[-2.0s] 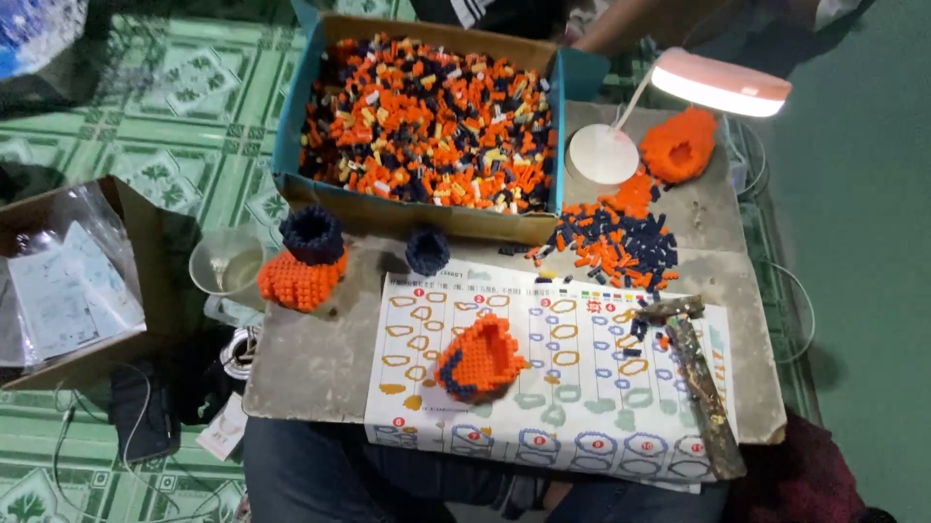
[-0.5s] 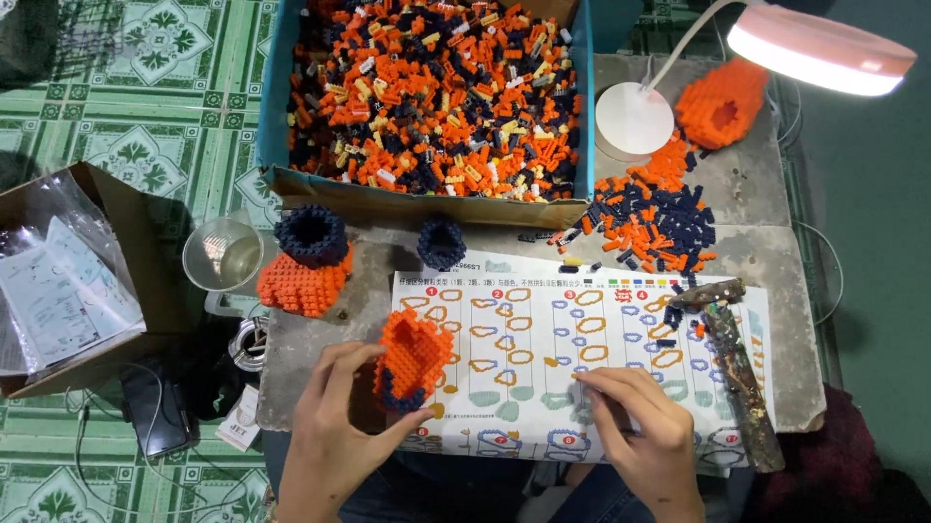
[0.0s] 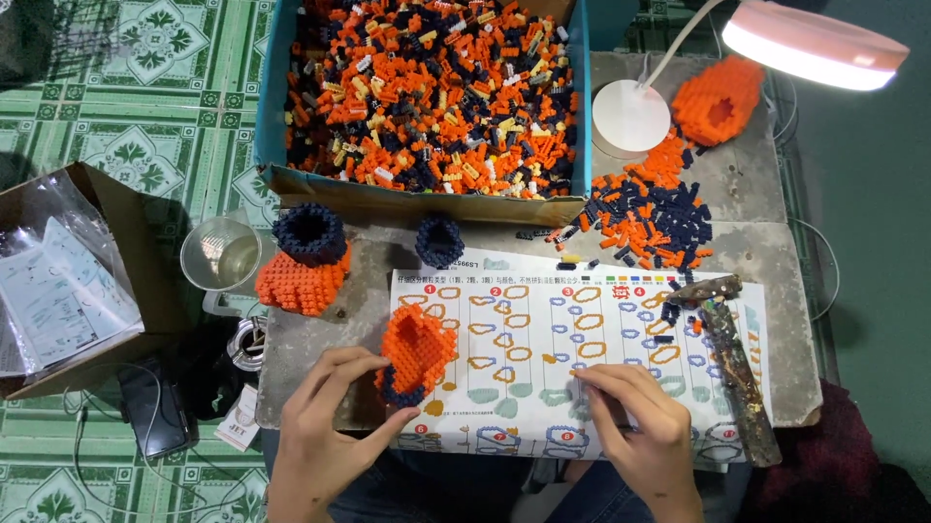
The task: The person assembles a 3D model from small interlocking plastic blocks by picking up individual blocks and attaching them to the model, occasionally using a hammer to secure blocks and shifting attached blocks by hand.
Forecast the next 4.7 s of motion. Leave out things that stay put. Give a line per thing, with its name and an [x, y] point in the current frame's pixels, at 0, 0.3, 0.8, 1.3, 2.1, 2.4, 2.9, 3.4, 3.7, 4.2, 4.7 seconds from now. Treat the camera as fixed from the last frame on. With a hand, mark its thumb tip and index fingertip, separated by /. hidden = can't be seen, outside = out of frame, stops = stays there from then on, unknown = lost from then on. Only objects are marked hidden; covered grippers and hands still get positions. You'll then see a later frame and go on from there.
hollow orange block model with navy patch: [416, 354] [419, 357] [423, 356] [418, 358] [420, 368] [420, 370] [434, 375] [417, 363] [407, 362] [387, 349] [383, 343]
left hand: [412, 415]/[385, 366] [412, 418]/[390, 369] [433, 404]/[394, 334] [408, 411]/[392, 336] [420, 409]/[384, 338] [426, 412]/[386, 348] [397, 413]/[387, 340] [422, 415]/[379, 326] [427, 423]/[370, 321] [376, 410]/[363, 322] [373, 403]/[365, 323]

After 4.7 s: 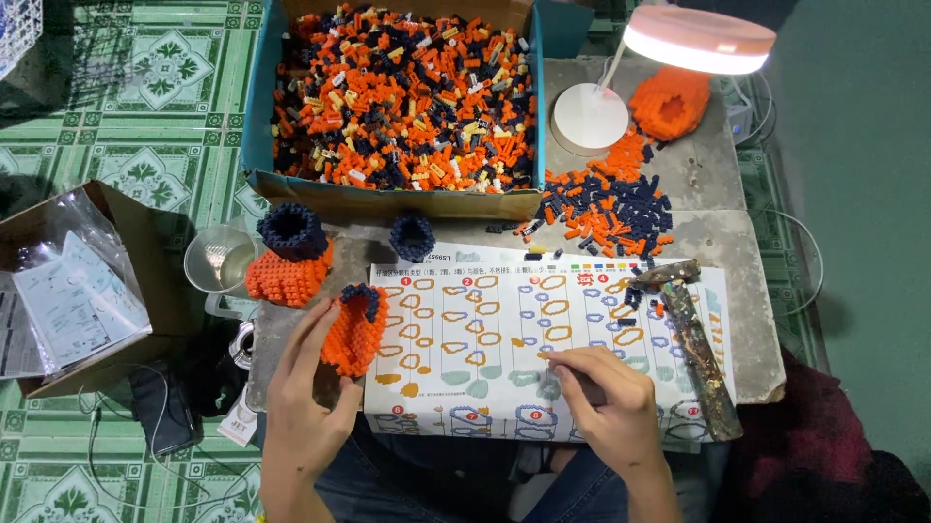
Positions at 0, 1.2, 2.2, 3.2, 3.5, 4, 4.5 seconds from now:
small orange block strip: hidden hidden [459, 278] [488, 380] stops
left hand: [347, 387]/[336, 312] [475, 319]/[488, 287] [461, 295]/[461, 273] [479, 388]/[480, 381] stops
right hand: [559, 375]/[549, 359] [606, 297]/[596, 270] [571, 240]/[571, 235] [524, 394]/[517, 373] [503, 394]/[498, 380] [502, 397]/[493, 379] [505, 401]/[489, 378]

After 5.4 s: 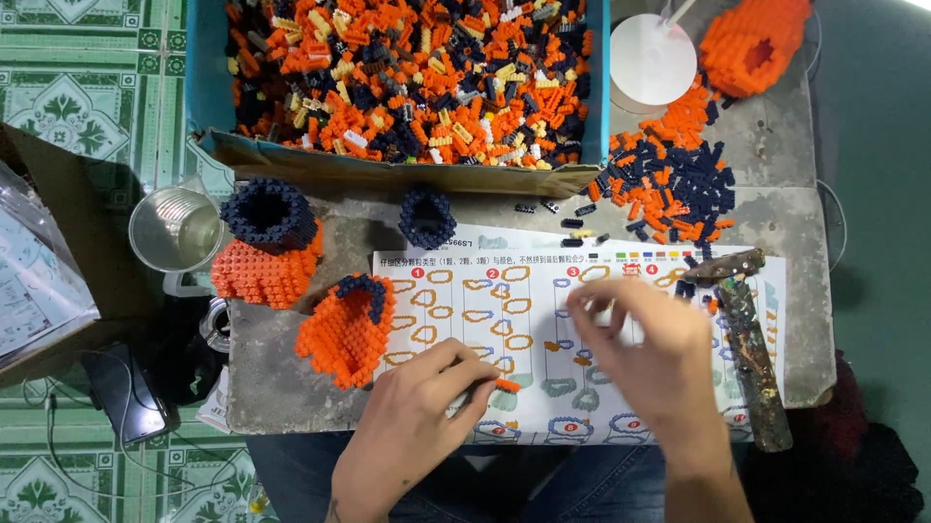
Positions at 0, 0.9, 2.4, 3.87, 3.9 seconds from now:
right hand: [575, 314]/[573, 296] [545, 392]/[541, 375] [518, 409]/[516, 388] [560, 403]/[551, 376] [557, 405]/[548, 379]

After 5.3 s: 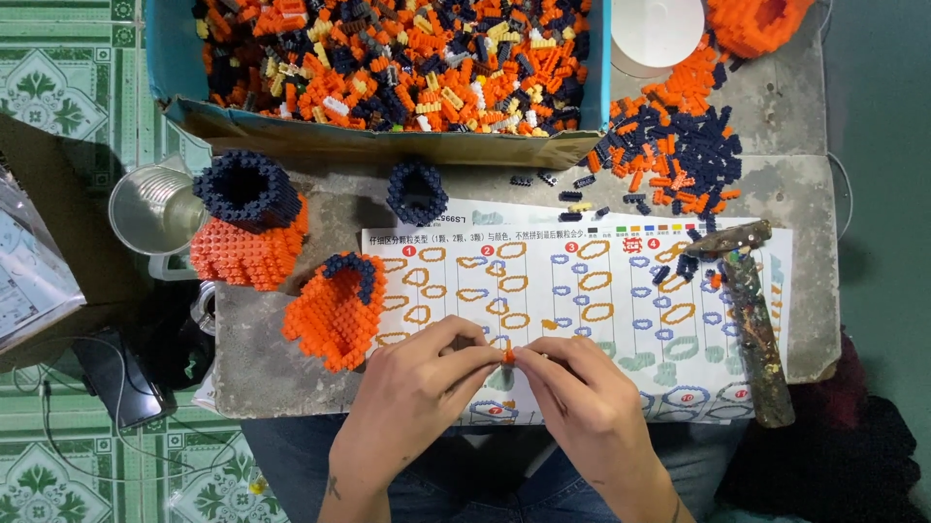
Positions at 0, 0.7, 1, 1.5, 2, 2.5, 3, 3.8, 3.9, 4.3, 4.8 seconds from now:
left hand: [486, 372]/[493, 359] [487, 373]/[493, 360] [486, 372]/[493, 360] [495, 377]/[495, 356] [490, 381]/[496, 360] [492, 380]/[497, 362] [486, 362]/[488, 346] [477, 357]/[486, 338] [480, 359]/[488, 340] [491, 359]/[494, 345] [486, 370]/[493, 336]
right hand: [528, 375]/[519, 355] [526, 374]/[518, 355] [524, 373]/[520, 353] [518, 386]/[519, 363] [523, 390]/[524, 369] [531, 388]/[523, 360] [528, 368]/[521, 348] [519, 366]/[513, 347] [519, 366]/[514, 347] [521, 370]/[516, 351] [612, 343]/[612, 326]

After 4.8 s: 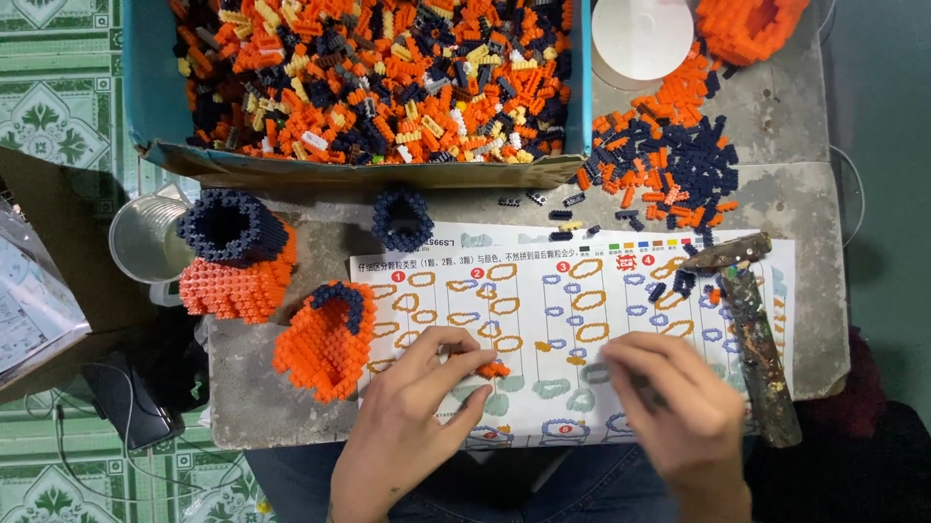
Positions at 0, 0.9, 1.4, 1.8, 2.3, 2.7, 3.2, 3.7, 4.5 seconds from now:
small orange block strip: [493, 370] [497, 380] [499, 406] [517, 390] [515, 388] [515, 389] [518, 393] [489, 363] hidden
single orange block: hidden [662, 210] [577, 385] [530, 387] hidden hidden hidden hidden hidden
left hand: [481, 398]/[487, 363] [488, 398]/[499, 368] [501, 427]/[508, 403] [517, 412]/[517, 381] [512, 412]/[512, 385] [511, 412]/[515, 383] [511, 414]/[521, 388] [489, 394]/[508, 351] [504, 386]/[508, 374]
right hand: [612, 365]/[611, 348] [669, 220]/[673, 206] [584, 401]/[586, 378] [539, 409]/[543, 390] [529, 404]/[533, 386] [530, 408]/[528, 390] [531, 411]/[532, 391] [550, 402]/[549, 382] [594, 310]/[590, 288]

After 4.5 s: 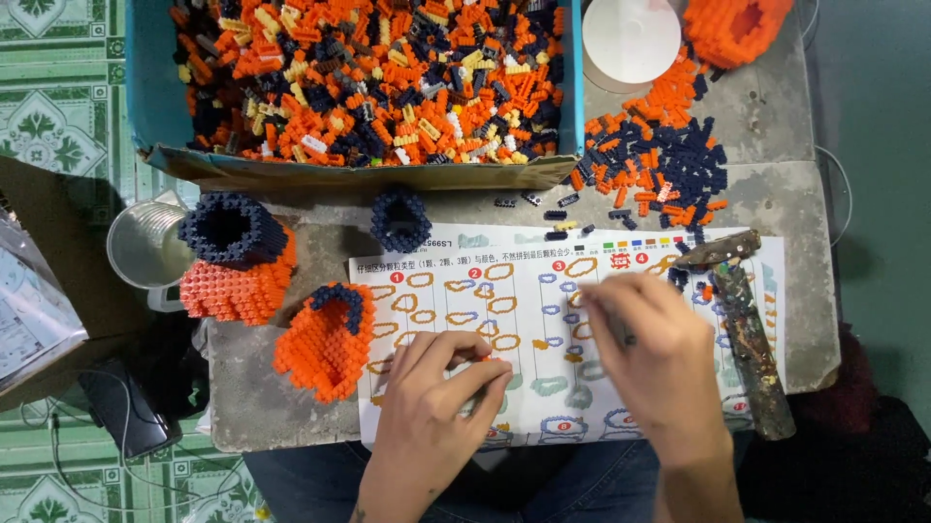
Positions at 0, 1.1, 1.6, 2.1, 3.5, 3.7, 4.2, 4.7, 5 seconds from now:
right hand: [588, 309]/[584, 288] [599, 303]/[589, 279] [552, 396]/[535, 372] [531, 398]/[527, 380] [538, 395]/[514, 364] [537, 396]/[514, 365] [532, 397]/[516, 374] [542, 407]/[522, 379] [649, 318]/[632, 284]

